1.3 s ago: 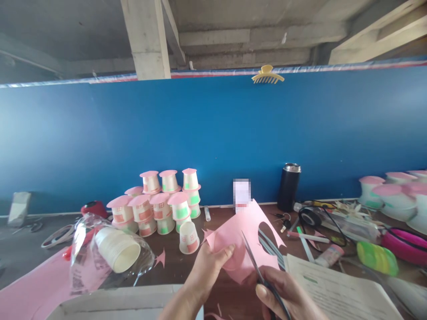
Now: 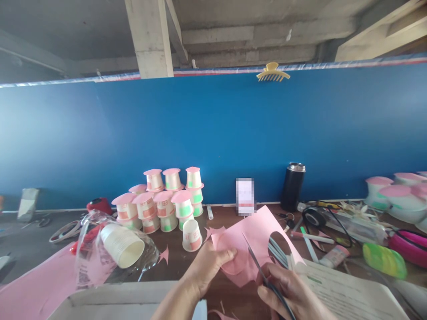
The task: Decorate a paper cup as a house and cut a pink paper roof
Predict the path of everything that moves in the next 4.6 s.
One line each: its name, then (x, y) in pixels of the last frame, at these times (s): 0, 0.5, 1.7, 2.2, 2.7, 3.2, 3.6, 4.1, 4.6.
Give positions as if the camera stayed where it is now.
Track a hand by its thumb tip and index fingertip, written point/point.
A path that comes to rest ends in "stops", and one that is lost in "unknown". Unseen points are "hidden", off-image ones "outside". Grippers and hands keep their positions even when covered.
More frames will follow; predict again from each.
pink paper circle: (232, 254) (233, 254) (233, 254) (232, 254) (232, 254) (231, 253) (230, 254) (230, 252) (237, 244)
left hand: (237, 248)/(236, 244) (238, 250)/(239, 241) (237, 250)/(237, 240) (238, 250)/(238, 240) (238, 249)/(236, 235) (237, 249)/(235, 237) (237, 250)/(235, 245) (235, 250)/(237, 239) (233, 238)/(240, 238)
right hand: (255, 289)/(262, 294) (255, 279)/(262, 293) (255, 283)/(263, 295) (255, 281)/(266, 294) (256, 279)/(266, 295) (255, 279)/(268, 296) (253, 285)/(270, 297) unknown

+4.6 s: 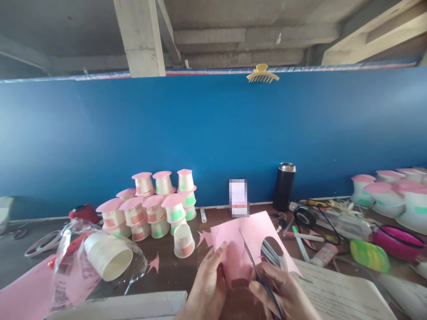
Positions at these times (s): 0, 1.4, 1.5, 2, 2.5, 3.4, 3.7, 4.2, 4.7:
left hand: (225, 242)/(233, 242) (238, 251)/(239, 259) (240, 252)/(240, 257) (238, 252)/(237, 266) (237, 252)/(234, 262) (236, 251)/(232, 264) (238, 251)/(234, 266) (234, 251)/(230, 264) (231, 249)/(226, 260)
right hand: (247, 280)/(256, 289) (247, 280)/(251, 290) (248, 280)/(251, 289) (251, 280)/(258, 295) (252, 280)/(261, 296) (253, 281)/(259, 296) (253, 282)/(258, 297) (252, 283)/(261, 298) (251, 279)/(263, 296)

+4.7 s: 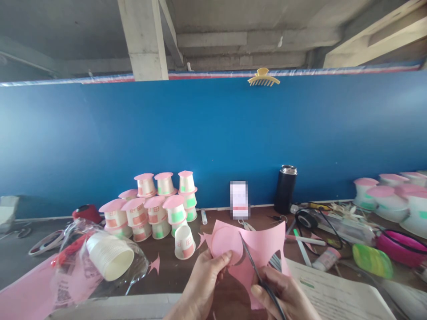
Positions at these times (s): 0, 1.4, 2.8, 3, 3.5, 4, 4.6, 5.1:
pink paper sheet with cutouts: (257, 253) (255, 263) stops
pink paper circle: (228, 245) (229, 255) (229, 254) (229, 253) (229, 253) (227, 252) (230, 259) (230, 259)
left hand: (231, 251)/(226, 262) (235, 250)/(236, 255) (234, 249)/(240, 248) (235, 250)/(241, 251) (234, 249)/(239, 247) (232, 249)/(239, 249) (231, 246)/(237, 251) (232, 249)/(234, 250)
right hand: (251, 281)/(263, 299) (250, 288)/(254, 299) (252, 286)/(258, 302) (250, 287)/(257, 302) (250, 288)/(257, 302) (251, 292)/(258, 302) (250, 289)/(258, 303) (251, 292)/(257, 308)

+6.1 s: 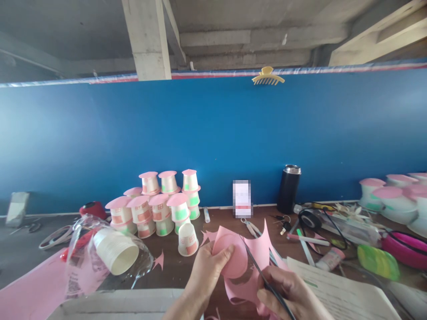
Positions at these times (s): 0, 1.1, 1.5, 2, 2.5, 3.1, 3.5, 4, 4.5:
right hand: (253, 286)/(265, 302) (253, 285)/(263, 299) (250, 289)/(263, 301) (250, 289)/(260, 300) (251, 296)/(257, 300) (250, 290)/(262, 300) stops

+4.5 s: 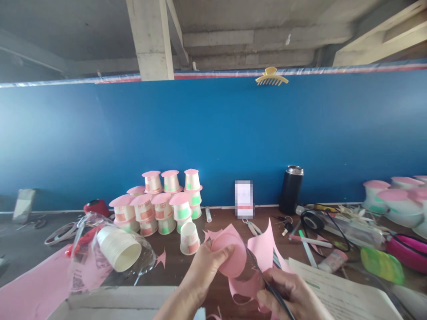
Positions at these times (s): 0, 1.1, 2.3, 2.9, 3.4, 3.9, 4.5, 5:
pink paper sheet with cutouts: (263, 262) (254, 279) stops
pink paper circle: (230, 253) (233, 249) (233, 249) (232, 248) (231, 247) (231, 244) (234, 250) (233, 250)
left hand: (234, 243)/(235, 240) (237, 246)/(241, 250) (237, 247)/(242, 253) (234, 245)/(236, 248) (233, 245)/(234, 251) (232, 241)/(230, 252) (243, 248)/(245, 259) (242, 250)/(244, 257)
right hand: (251, 291)/(260, 300) (256, 282)/(262, 296) (256, 279)/(268, 298) (256, 280)/(270, 299) (256, 280)/(270, 298) (253, 281)/(268, 299) (254, 283)/(259, 297) (255, 286)/(266, 299)

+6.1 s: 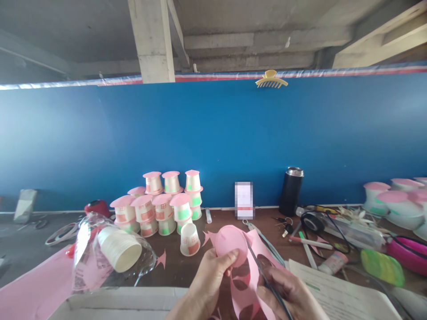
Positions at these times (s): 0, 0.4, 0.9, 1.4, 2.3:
left hand: (237, 250)/(233, 264) (244, 254)/(246, 257) (244, 256)/(247, 258) (242, 255)/(240, 265) (240, 251)/(242, 259)

